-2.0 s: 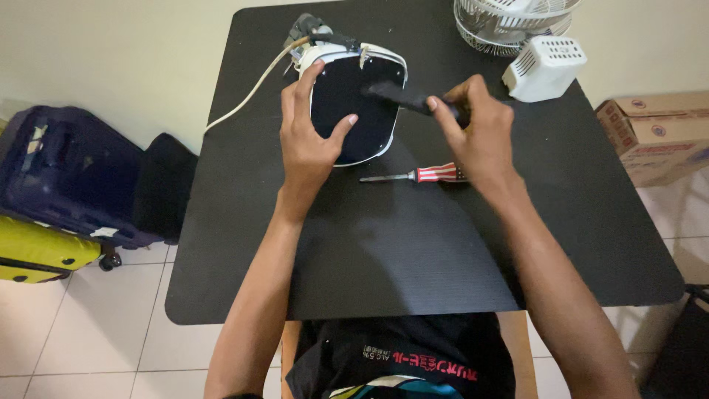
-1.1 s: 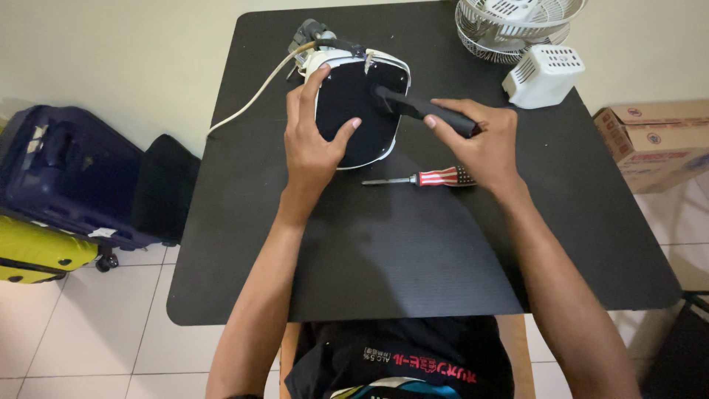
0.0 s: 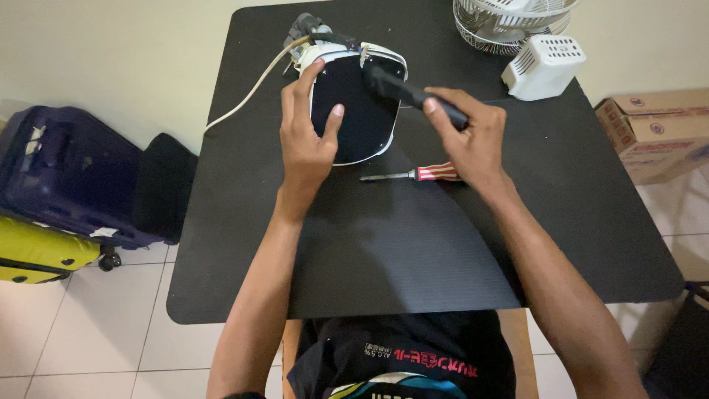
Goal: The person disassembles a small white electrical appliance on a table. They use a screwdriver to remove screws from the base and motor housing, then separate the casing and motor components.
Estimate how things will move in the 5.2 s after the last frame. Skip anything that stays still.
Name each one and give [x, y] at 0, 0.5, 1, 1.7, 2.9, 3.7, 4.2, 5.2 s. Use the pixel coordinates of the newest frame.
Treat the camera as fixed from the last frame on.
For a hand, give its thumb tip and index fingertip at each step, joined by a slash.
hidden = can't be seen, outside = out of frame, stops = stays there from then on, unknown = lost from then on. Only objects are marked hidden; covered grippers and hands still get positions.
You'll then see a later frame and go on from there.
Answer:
black cleaning brush: [415, 96] [397, 114] [396, 92] [383, 115] [376, 101] [366, 119] [366, 120] [438, 108]
left hand: [341, 105]/[321, 61] [320, 95]/[320, 59] [318, 96]/[318, 57] [306, 95]/[318, 57] [301, 95]/[316, 64] [298, 99]/[314, 65] [297, 101]/[313, 62] [334, 100]/[330, 68]
right hand: [429, 103]/[427, 93] [408, 125]/[406, 103] [411, 110]/[413, 86] [395, 131]/[394, 103] [391, 123]/[389, 92] [379, 142]/[375, 112] [378, 147]/[371, 118] [446, 116]/[458, 103]

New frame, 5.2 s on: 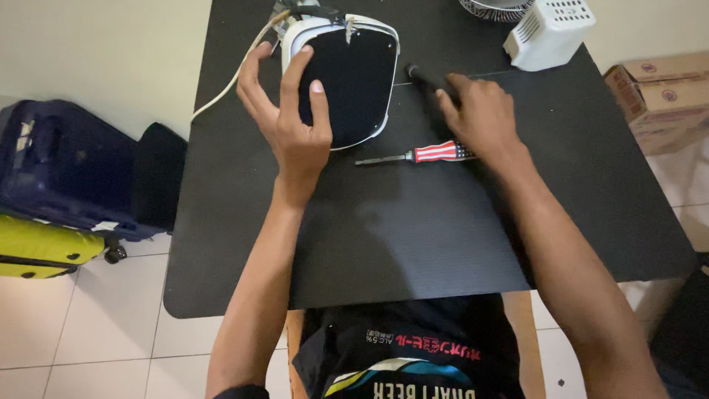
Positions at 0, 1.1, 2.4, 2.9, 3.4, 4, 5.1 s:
white fan body with motor: [330, 55] [320, 58] [321, 57] [321, 48] [327, 76] stops
black base cover plate: [348, 88] [348, 88] [348, 88] [339, 97] [338, 94] [420, 138] [434, 152]
black cleaning brush: [432, 86] hidden hidden hidden hidden hidden [406, 96]
left hand: [317, 85]/[309, 51] [301, 50]/[295, 23] [294, 40]/[301, 25] [325, 57]/[315, 50] [290, 64]/[300, 72] [399, 123]/[393, 100] [405, 140]/[403, 114]
right hand: [441, 94]/[453, 80] [347, 49]/[353, 13] [342, 33]/[356, 25] [351, 18]/[361, 20] [366, 72]/[373, 34] [474, 59]/[464, 72] [475, 96]/[475, 88]

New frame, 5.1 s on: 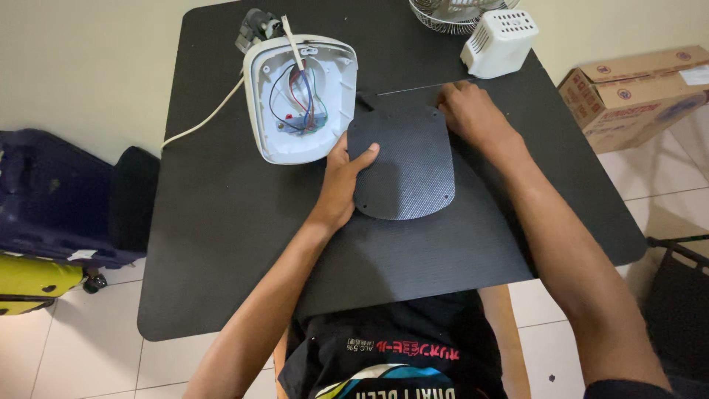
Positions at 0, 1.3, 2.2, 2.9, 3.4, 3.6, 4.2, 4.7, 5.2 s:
black base cover plate: [402, 158] [495, 144] [493, 152] [500, 136] [503, 133] [502, 133] [505, 129] stops
left hand: [376, 149]/[374, 125] [481, 147]/[450, 115] [507, 162]/[495, 124] [512, 146]/[501, 109] [513, 143]/[504, 106] [514, 142]/[504, 105] [519, 138]/[497, 96] [518, 138]/[487, 96] [522, 135]/[492, 87]
right hand: [442, 107]/[442, 100] [514, 80]/[514, 75] [515, 108]/[509, 103] [516, 103]/[514, 79] [539, 78]/[528, 68] [533, 90]/[529, 74] [512, 94]/[511, 81] stops

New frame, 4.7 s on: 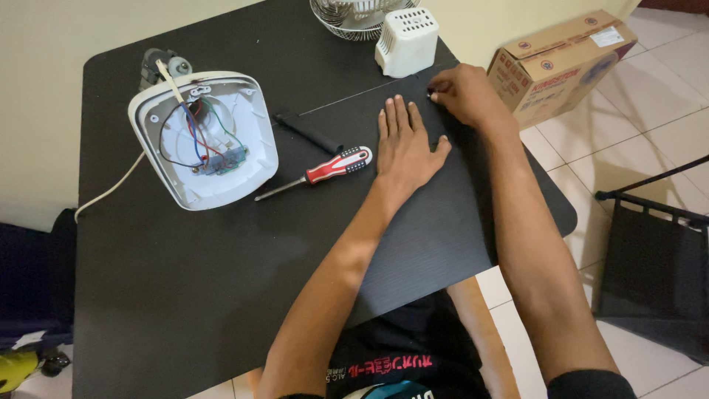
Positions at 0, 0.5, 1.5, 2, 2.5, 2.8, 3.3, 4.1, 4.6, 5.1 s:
white fan body with motor: [204, 133] [204, 133] [204, 133] [199, 142] [203, 140] [207, 140] [204, 141] [205, 146] [194, 140] [195, 151]
bunch of small screws: [430, 94] [428, 92] [418, 116] stops
left hand: [443, 139]/[407, 102] [445, 136]/[408, 93] [258, 163]/[241, 143] [164, 139]/[126, 111] [171, 147]/[160, 122] [175, 147]/[159, 128] [177, 147]/[151, 132] [173, 158]/[149, 135] [175, 157]/[141, 147] [177, 177]/[156, 158]
right hand: [434, 96]/[431, 81] [432, 94]/[429, 85] [303, 161]/[295, 144] [208, 121]/[239, 126] [199, 90]/[206, 55] [206, 99]/[196, 76] [214, 115]/[191, 79] [234, 144]/[204, 96] [230, 155]/[197, 109] [240, 171]/[198, 139]

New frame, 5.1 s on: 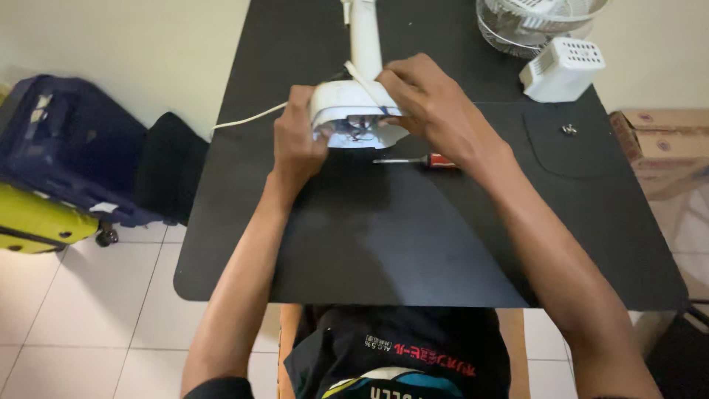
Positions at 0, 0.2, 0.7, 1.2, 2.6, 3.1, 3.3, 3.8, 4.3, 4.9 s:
white fan body with motor: [359, 93] [356, 106] [348, 118] [357, 111] [376, 90] [375, 89] [377, 88] [374, 85] [377, 89] [376, 101]
left hand: [333, 112]/[316, 90] [323, 143]/[328, 98] [308, 98]/[330, 106] [313, 83]/[337, 94] [336, 77]/[350, 81] [306, 70]/[315, 102] [318, 75]/[309, 103] [385, 90]/[358, 54] [384, 100]/[369, 65] [388, 122]/[372, 86]
right hand: [390, 124]/[379, 82] [396, 123]/[382, 92] [380, 151]/[367, 134] [383, 144]/[366, 125] [387, 155]/[376, 134] [382, 176]/[375, 163] [387, 153]/[388, 142] [392, 152]/[389, 122] [400, 140]/[402, 130] [401, 146]/[410, 140]

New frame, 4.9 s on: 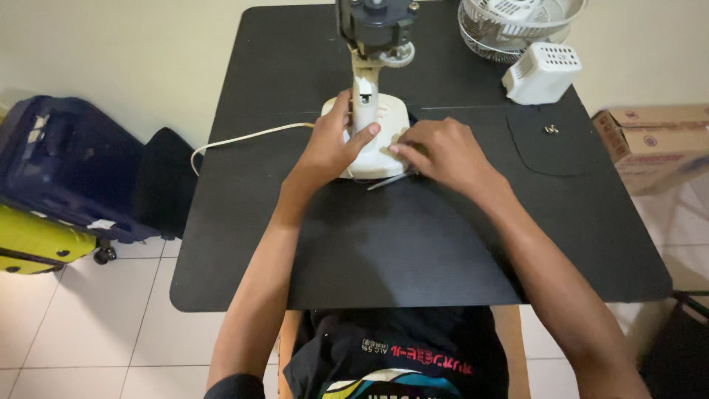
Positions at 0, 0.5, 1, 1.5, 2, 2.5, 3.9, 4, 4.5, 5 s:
left hand: [379, 128]/[363, 94] [378, 121]/[363, 91] [383, 122]/[366, 87] [377, 119]/[361, 83] [380, 122]/[364, 86] [366, 108]/[363, 78] [360, 104]/[361, 85] [361, 104]/[360, 84] [363, 101]/[365, 86] [387, 118]/[371, 99]
right hand: [392, 151]/[401, 145] [452, 339]/[430, 301] [423, 259]/[421, 242] [430, 264]/[427, 247] [453, 323]/[428, 293] [407, 144]/[420, 87] [381, 76]/[411, 44] [371, 87]/[414, 38] outside [419, 22]/outside

